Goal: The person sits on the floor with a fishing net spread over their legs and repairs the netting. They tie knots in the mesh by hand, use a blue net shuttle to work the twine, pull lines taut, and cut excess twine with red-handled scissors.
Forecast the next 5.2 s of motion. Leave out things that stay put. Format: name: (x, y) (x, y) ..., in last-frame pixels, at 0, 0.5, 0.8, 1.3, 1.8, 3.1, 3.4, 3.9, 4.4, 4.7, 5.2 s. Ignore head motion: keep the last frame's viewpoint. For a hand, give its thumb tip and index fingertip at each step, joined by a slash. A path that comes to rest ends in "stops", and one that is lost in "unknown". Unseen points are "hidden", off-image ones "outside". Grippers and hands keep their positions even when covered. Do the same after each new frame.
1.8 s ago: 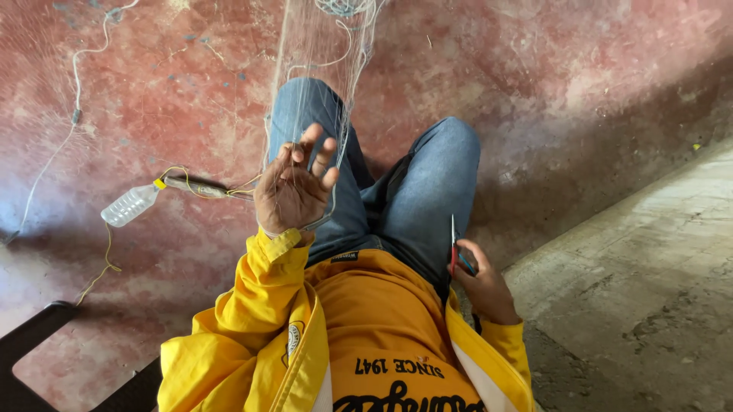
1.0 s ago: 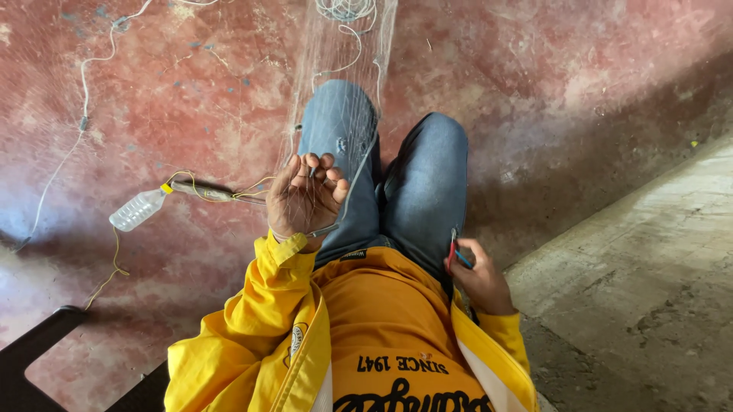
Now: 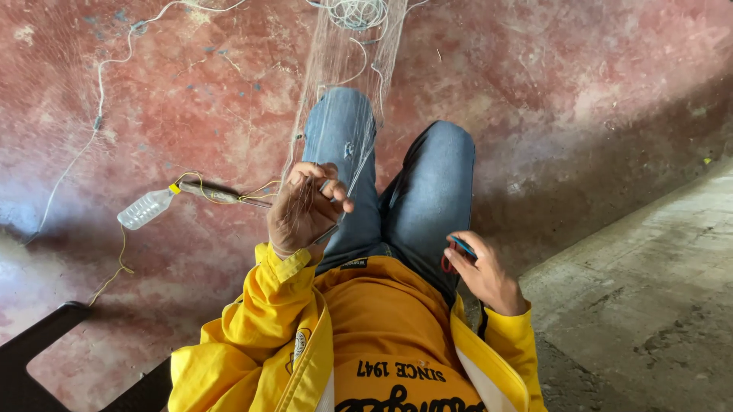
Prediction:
translucent fishing net: (346, 92) (360, 112) (387, 113) (383, 97) (365, 97) (378, 86) (380, 92) (366, 101) (351, 112) (346, 112) (352, 100)
blue net shuttle: (463, 246) (446, 238) (434, 232) (432, 238) (415, 227) (430, 199) (430, 187) (548, 193) (429, 245) (454, 234) (450, 206)
left hand: (298, 178)/(318, 173) (342, 175)/(359, 169) (375, 178)/(378, 169) (371, 208)/(367, 176) (340, 171)/(328, 183) (387, 182)/(394, 180) (405, 185)/(411, 182) (406, 181)/(407, 192) (389, 182)/(394, 193) (386, 180)/(393, 189) (390, 180)/(390, 199)
right hand: (445, 254)/(446, 240) (398, 214)/(396, 221) (436, 238)/(431, 239) (410, 251)/(404, 247) (393, 232)/(388, 230) (429, 203)/(426, 177) (420, 191)/(409, 177) (542, 204)/(523, 184) (388, 225)/(376, 223) (396, 231)/(394, 225) (408, 191)/(420, 185)

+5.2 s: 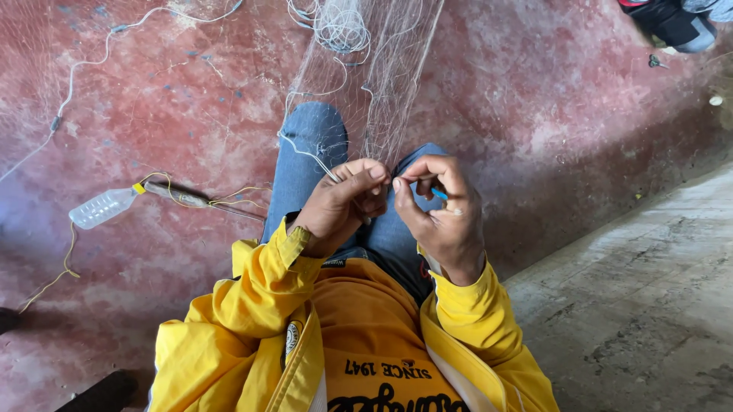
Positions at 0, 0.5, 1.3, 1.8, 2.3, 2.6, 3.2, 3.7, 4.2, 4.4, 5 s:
blue net shuttle: (438, 193) (425, 186) (427, 175) (422, 178) (409, 208) (404, 222) (396, 194) (396, 183) (431, 218) (469, 242) (489, 291)
left hand: (383, 169)/(382, 187) (389, 169)/(388, 177) (387, 172)/(390, 167) (388, 176)/(388, 169) (373, 168)/(372, 165) (374, 172)/(373, 162) (361, 166)/(367, 144) (334, 148)/(382, 155) (369, 173)/(381, 160) (368, 169)/(378, 159) (381, 179)/(378, 171)
right hand: (400, 179)/(411, 173) (409, 171)/(402, 166) (410, 165)/(403, 160) (404, 166)/(396, 161) (381, 204)/(379, 196) (377, 217)/(366, 196) (403, 193)/(392, 171) (397, 186)/(398, 176) (440, 237)/(437, 230) (483, 274)/(481, 257) (510, 315)/(506, 304)

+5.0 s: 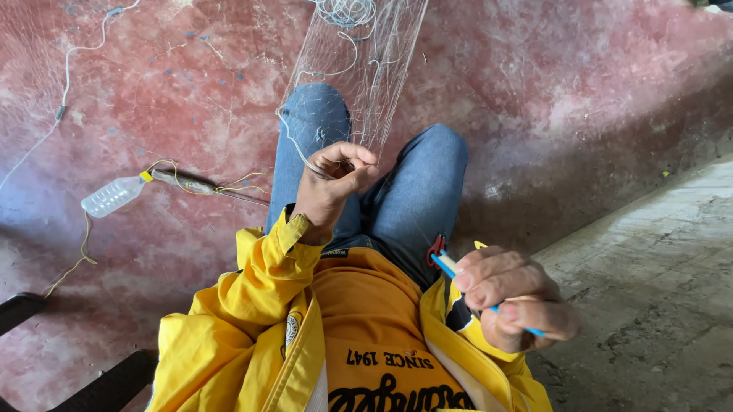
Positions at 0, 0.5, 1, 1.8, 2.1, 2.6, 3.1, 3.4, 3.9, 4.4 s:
translucent fishing net: (349, 80) (344, 80) (350, 80) (341, 80) (346, 79) (329, 87) (319, 95) (317, 96) (320, 97) (325, 95)
blue net shuttle: (487, 300) (426, 223) (379, 163) (455, 270) (413, 281) (428, 255) (361, 188) (347, 199) (325, 218) (384, 276)
left hand: (377, 170)/(374, 162) (359, 144)/(362, 162) (361, 146)/(371, 161) (368, 149)/(367, 151) (372, 153)/(368, 148) (292, 151)/(306, 151) (299, 178)/(325, 168) (307, 183)/(334, 173) (314, 179)/(334, 172) (327, 180)/(331, 164)
right hand: (508, 328)/(506, 314) (407, 228)/(397, 226) (383, 170)/(374, 147) (467, 278)/(454, 275) (419, 289)/(404, 284) (434, 262)/(416, 251) (368, 184)/(358, 179) (345, 186)/(336, 191) (328, 221)/(315, 209) (374, 291)/(362, 285)

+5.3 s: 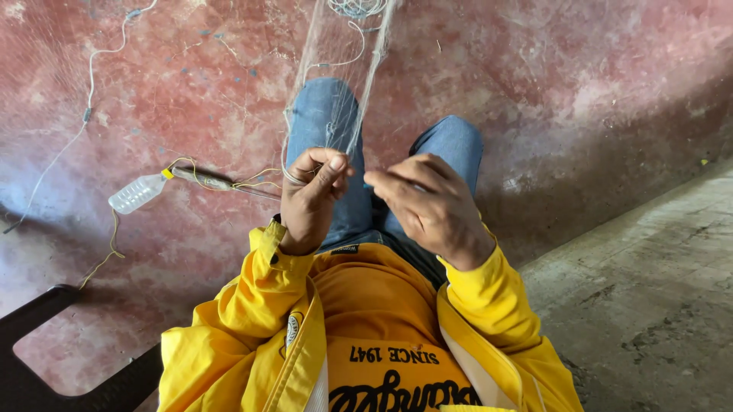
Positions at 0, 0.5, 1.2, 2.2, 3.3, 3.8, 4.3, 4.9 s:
translucent fishing net: (337, 82) (341, 82) (337, 84) (335, 89) (347, 92) (354, 90) (357, 86) (339, 88)
blue net shuttle: (382, 210) (379, 177) (449, 94) hidden (382, 198) (388, 191) (379, 241) (388, 224)
left hand: (340, 158)/(343, 159) (348, 166)/(358, 161) (350, 168)/(345, 162) (338, 177)/(341, 171) (329, 174)/(348, 187) (331, 174)/(360, 191) (348, 168)/(367, 177) (346, 182)/(346, 175)
right hand: (380, 186)/(362, 177) (381, 181)/(366, 171) (463, 94)/(455, 84) (423, 236)/(399, 227) (396, 195)/(375, 191) (381, 194)/(387, 181) (373, 268)/(364, 259) (370, 231)/(362, 226)

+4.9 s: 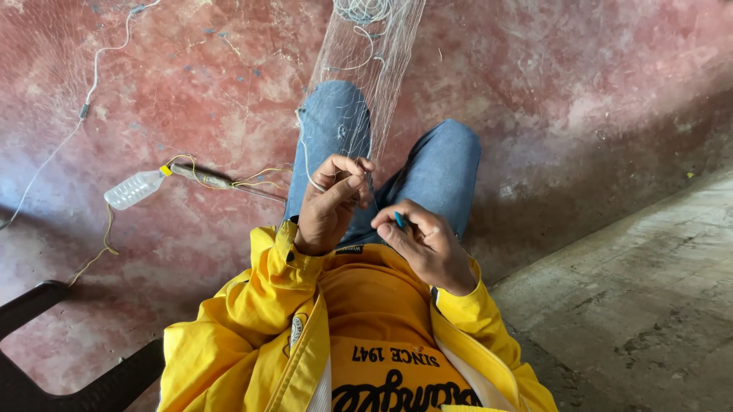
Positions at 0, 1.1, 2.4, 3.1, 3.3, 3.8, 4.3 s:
translucent fishing net: (355, 86) (357, 87) (366, 86) (366, 78) (360, 82) (374, 81) (372, 82)
blue net shuttle: (400, 221) (435, 256) (409, 149) (426, 165) (565, 223) (395, 286) (414, 190)
left hand: (358, 179)/(357, 172) (368, 178)/(354, 174) (352, 190)/(345, 189) (355, 180)/(354, 178) (344, 172)/(341, 175) (369, 174)/(360, 179) (378, 185)/(353, 189)
right hand: (382, 227)/(374, 222) (399, 253)/(381, 250) (419, 148)/(410, 138) (431, 168)/(424, 162) (583, 242)/(583, 225) (396, 286)/(365, 290) (409, 192)/(409, 174)

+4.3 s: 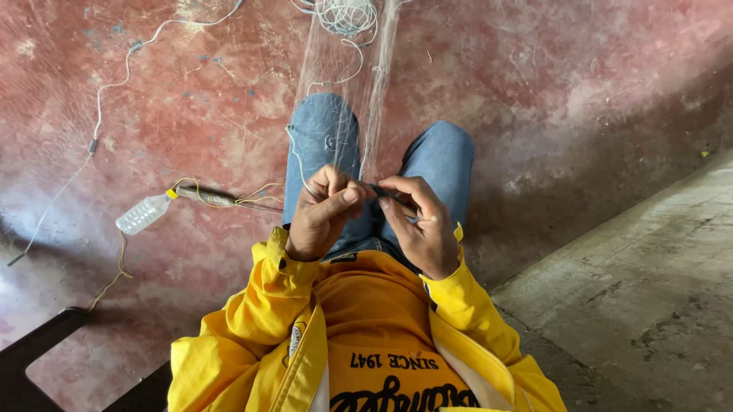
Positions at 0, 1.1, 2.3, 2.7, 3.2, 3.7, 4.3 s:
translucent fishing net: (341, 94) (338, 86) (327, 87) (332, 93) stops
blue net shuttle: (389, 195) (399, 315) (431, 213) (408, 230) (346, 258) (356, 264) (384, 273)
left hand: (357, 192)/(333, 198) (331, 175)/(326, 184) (346, 168)/(317, 181) (315, 167)/(315, 178) (320, 175)/(319, 182) (326, 183)/(324, 188) (366, 202)/(331, 196)
right hand: (384, 197)/(383, 179) (403, 316)/(382, 326) (413, 235)/(399, 214) (392, 244)/(379, 224) (338, 271)/(325, 244) (343, 272)/(329, 255) (363, 288)/(348, 269)

